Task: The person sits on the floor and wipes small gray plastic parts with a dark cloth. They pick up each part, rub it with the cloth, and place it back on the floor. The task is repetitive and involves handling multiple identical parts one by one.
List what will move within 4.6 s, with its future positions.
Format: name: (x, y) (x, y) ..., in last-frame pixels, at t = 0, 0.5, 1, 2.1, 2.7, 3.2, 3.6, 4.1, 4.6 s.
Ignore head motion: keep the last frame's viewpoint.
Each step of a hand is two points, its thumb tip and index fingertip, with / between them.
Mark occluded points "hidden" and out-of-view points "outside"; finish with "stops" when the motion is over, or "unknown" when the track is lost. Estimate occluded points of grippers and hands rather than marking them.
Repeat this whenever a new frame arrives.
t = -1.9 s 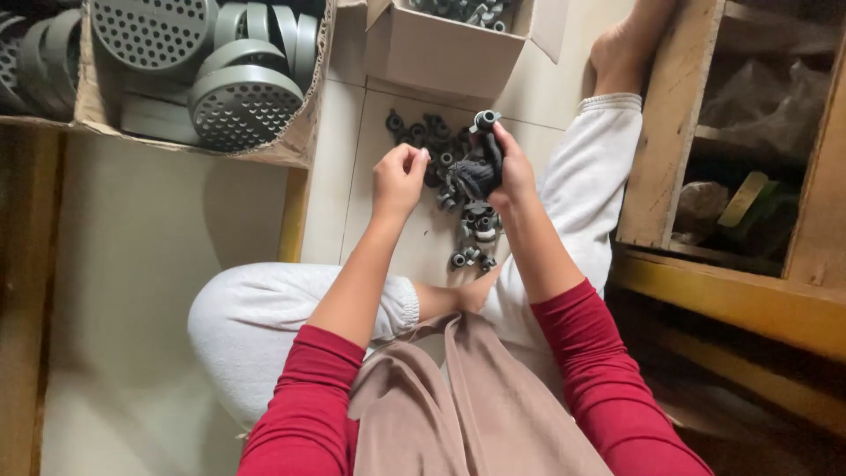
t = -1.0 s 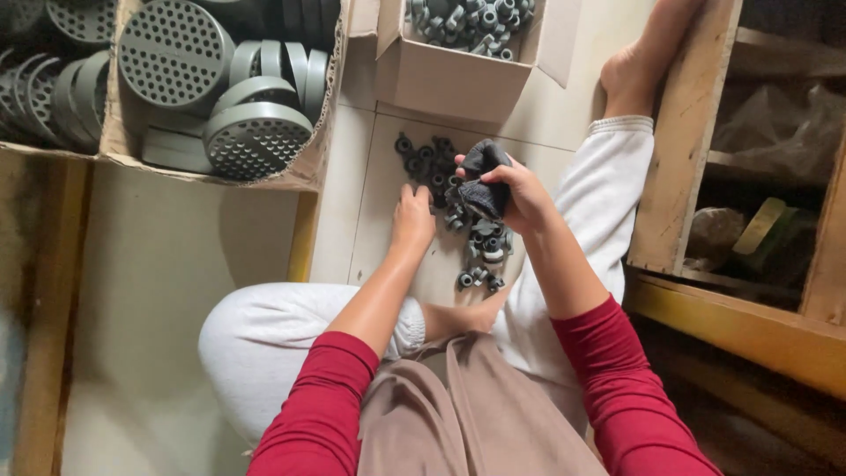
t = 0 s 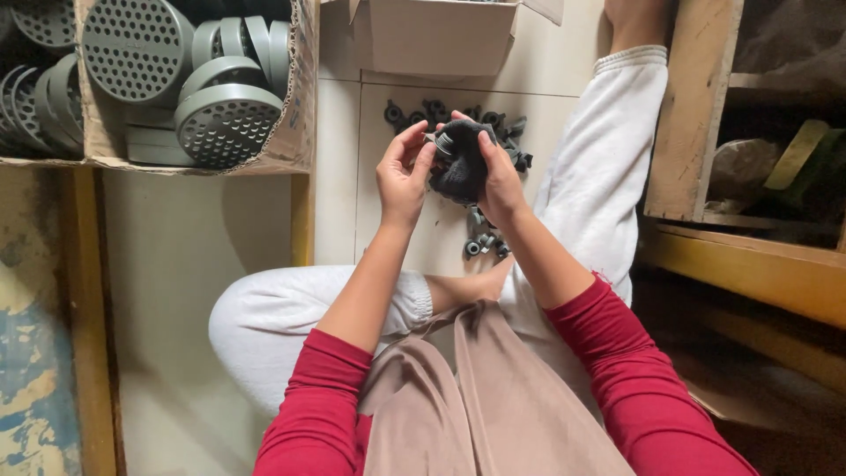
dark cloth: (461, 164) (479, 150) (460, 187) (448, 203) (466, 161) (454, 177) (478, 171) (476, 156) (473, 149)
small gray plastic part: (440, 143) (445, 147) (452, 155) (447, 163) (450, 146) (445, 152) (455, 156) (446, 146) (443, 148)
left hand: (430, 145)/(424, 122) (452, 159)/(439, 129) (458, 174)/(456, 157) (455, 175)/(443, 148) (422, 143)/(423, 137) (449, 164)/(442, 147) (453, 166)/(447, 139) (443, 159)/(436, 134) (438, 158)/(436, 136)
right hand: (480, 131)/(454, 112) (495, 128)/(485, 104) (466, 136)/(449, 136) (459, 156)/(445, 160) (469, 148)/(462, 139) (458, 150)/(456, 142) (485, 128)/(478, 137) (453, 152)/(457, 139) (472, 154)/(465, 134)

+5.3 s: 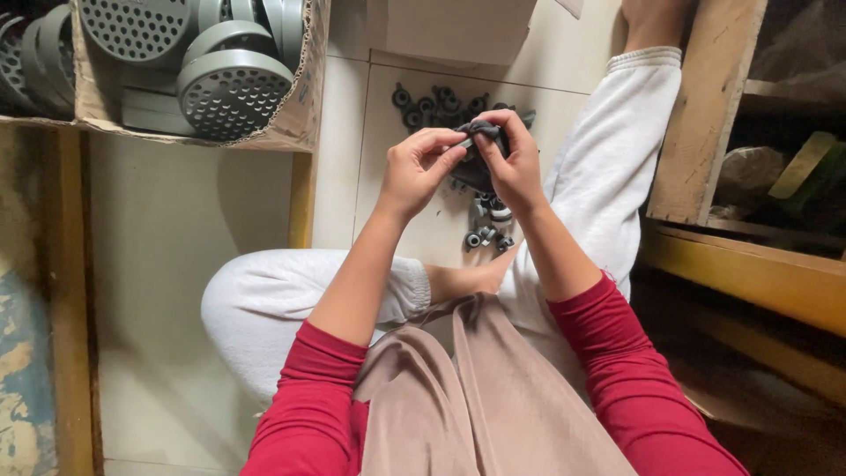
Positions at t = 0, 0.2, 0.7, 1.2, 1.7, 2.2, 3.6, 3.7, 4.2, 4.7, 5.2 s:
dark cloth: (478, 156) (472, 167) (476, 153) (476, 150) (486, 141) (482, 147) (465, 170) (465, 174) (469, 157) (472, 162) (475, 152)
small gray plastic part: (465, 140) (468, 139) (466, 136) (444, 124) (475, 153) (471, 158) (441, 122) (432, 117) (453, 133) (464, 138) (453, 131)
left hand: (464, 150)/(465, 134) (452, 163)/(460, 118) (443, 142)/(443, 132) (447, 139)/(441, 127) (470, 162)/(477, 146) (464, 169)/(465, 159) (435, 131)/(437, 117) (426, 125)/(431, 112) (451, 147)/(452, 127) (461, 146)/(457, 126) (454, 145)/(448, 135)
right hand: (477, 133)/(477, 119) (489, 127)/(486, 119) (492, 127)/(498, 119) (502, 124)/(497, 114) (498, 122)/(490, 111) (473, 129)/(465, 119) (467, 141)/(452, 131) (467, 146)/(452, 140) (468, 135)/(467, 130) (488, 131)/(493, 122) (473, 136)/(483, 130)

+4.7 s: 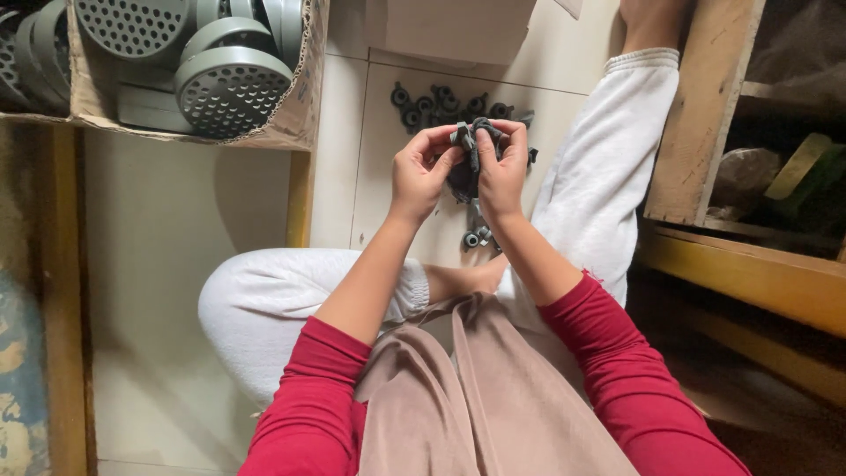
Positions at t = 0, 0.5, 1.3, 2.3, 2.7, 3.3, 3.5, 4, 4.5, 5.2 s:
dark cloth: (472, 161) (475, 151) (485, 167) (469, 184) (493, 155) outside (491, 47) (497, 162) (489, 165) (478, 182)
small gray plastic part: (464, 138) (453, 130) (476, 148) (459, 140) (500, 107) hidden hidden hidden hidden hidden
small gray plastic part: hidden hidden hidden hidden hidden hidden hidden hidden (457, 156) (474, 145)
left hand: (461, 146)/(457, 125) (454, 144)/(447, 134) (466, 153)/(475, 141) (459, 155)/(445, 145) (457, 155)/(450, 158) (462, 184)/(457, 149) (460, 183)/(453, 160) (456, 198)/(454, 182) (466, 163)/(448, 159) (468, 161)/(470, 129)
right hand: (488, 130)/(493, 122) (473, 135)/(483, 129) (491, 121)/(482, 118) (459, 143)/(447, 128) (509, 101)/(498, 97) outside (486, 26)/outside (492, 161)/(489, 132) (488, 174)/(489, 146) (503, 138)/(485, 130)

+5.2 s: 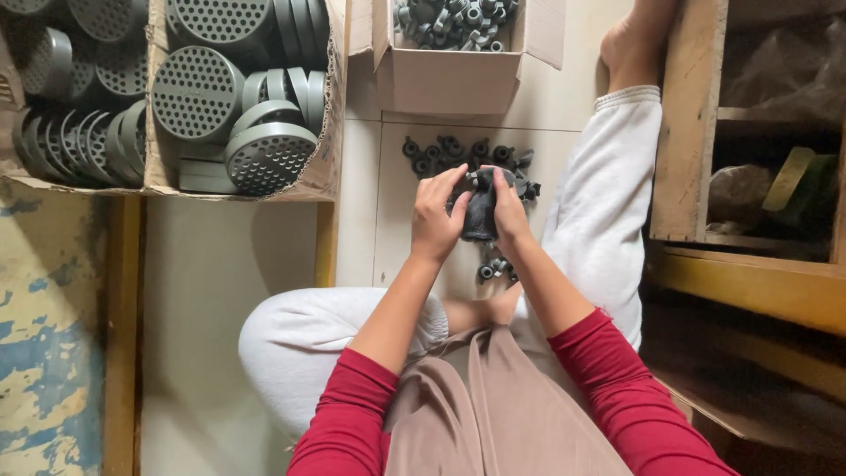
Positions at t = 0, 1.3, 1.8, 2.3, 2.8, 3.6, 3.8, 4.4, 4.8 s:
dark cloth: (480, 210) (480, 228) (477, 222) (456, 209) (465, 217) (465, 213) (467, 203) (476, 207) (483, 201)
small gray plastic part: (472, 177) (468, 201) (468, 185) (463, 184) (458, 183) (454, 184) (451, 188) (465, 178) (467, 178)
left hand: (467, 191)/(466, 163) (483, 211)/(459, 197) (472, 193)/(458, 216) (439, 177)/(452, 207) (450, 186)/(451, 202) (459, 188)/(458, 200) (447, 181)/(454, 201) (462, 185)/(461, 180) (466, 185)/(466, 175)
right hand: (498, 169)/(482, 164) (475, 183)/(472, 192) (476, 182)/(472, 196) (455, 196)/(445, 177) (467, 186)/(456, 175) (463, 191)/(462, 177) (454, 200)/(453, 176) (484, 176)/(480, 170) (490, 175)/(479, 166)

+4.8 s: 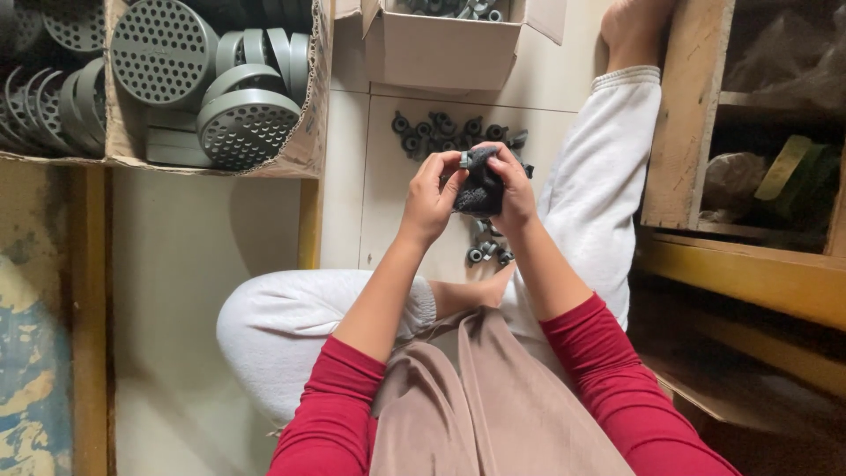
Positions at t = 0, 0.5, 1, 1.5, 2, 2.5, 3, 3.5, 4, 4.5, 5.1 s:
dark cloth: (480, 185) (477, 181) (488, 193) (467, 181) (468, 181) (473, 180) (476, 175) (480, 178) (480, 175) (463, 191) (456, 208)
small gray plastic part: (465, 160) (461, 156) (463, 160) (445, 160) (450, 154) (462, 170) (459, 163) (463, 164) (458, 174) (439, 153) (440, 148)
left hand: (465, 168)/(464, 157) (455, 164)/(459, 150) (456, 169)/(455, 150) (453, 171)/(433, 149) (451, 165)/(425, 144) (467, 175)/(464, 161) (451, 162)/(457, 148) (454, 165)/(456, 151) (457, 174)/(457, 160) (428, 157)/(431, 142) (429, 152)/(431, 139)
right hand: (489, 158)/(477, 148) (493, 152)/(476, 136) (478, 165)/(473, 163) (463, 171)/(461, 149) (480, 150)/(466, 154) (475, 157)/(465, 153) (489, 152)/(473, 130) (473, 163)/(478, 149) (472, 162)/(471, 152) (453, 186)/(451, 174) (444, 194)/(440, 185)

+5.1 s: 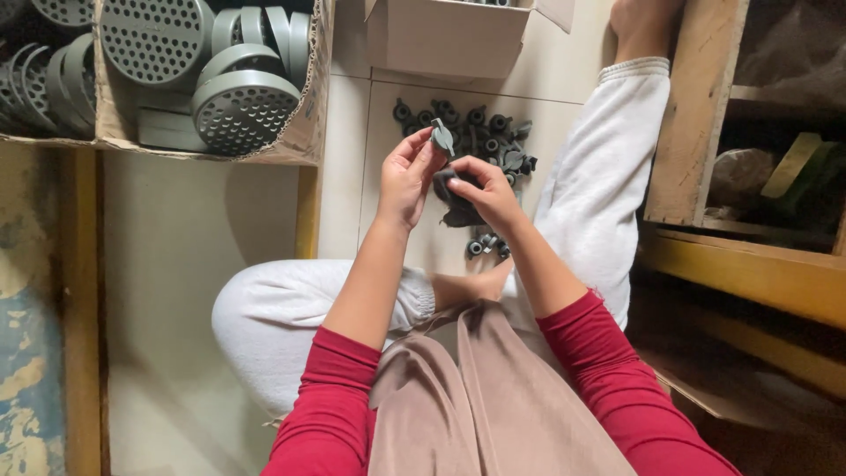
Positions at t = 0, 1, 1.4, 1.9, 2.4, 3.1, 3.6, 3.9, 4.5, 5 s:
dark cloth: (459, 200) (466, 176) (481, 169) (482, 180) (489, 13) (504, 169) (484, 158) (467, 168) (480, 162) (488, 153)
small gray plastic part: (443, 138) (450, 142) (457, 147) (480, 141) outside hidden hidden hidden hidden hidden
small gray plastic part: hidden hidden hidden hidden hidden (451, 182) (455, 153) (453, 155) (457, 142) (464, 156)
left hand: (432, 141)/(434, 128) (452, 155)/(440, 143) (457, 158)/(445, 144) (458, 162)/(445, 141) (456, 193)/(453, 166) (451, 193)/(445, 175) (459, 160)/(450, 153) (459, 160)/(453, 151) (449, 148)/(445, 129) (475, 168)/(460, 142)
right hand: (446, 185)/(443, 175) (472, 155)/(476, 141) (494, 142)/(488, 136) (487, 141)/(478, 131) outside (510, 148)/(500, 139) (489, 140)/(480, 126) (475, 143)/(458, 132) (472, 146)/(473, 127) (480, 144)/(485, 133)

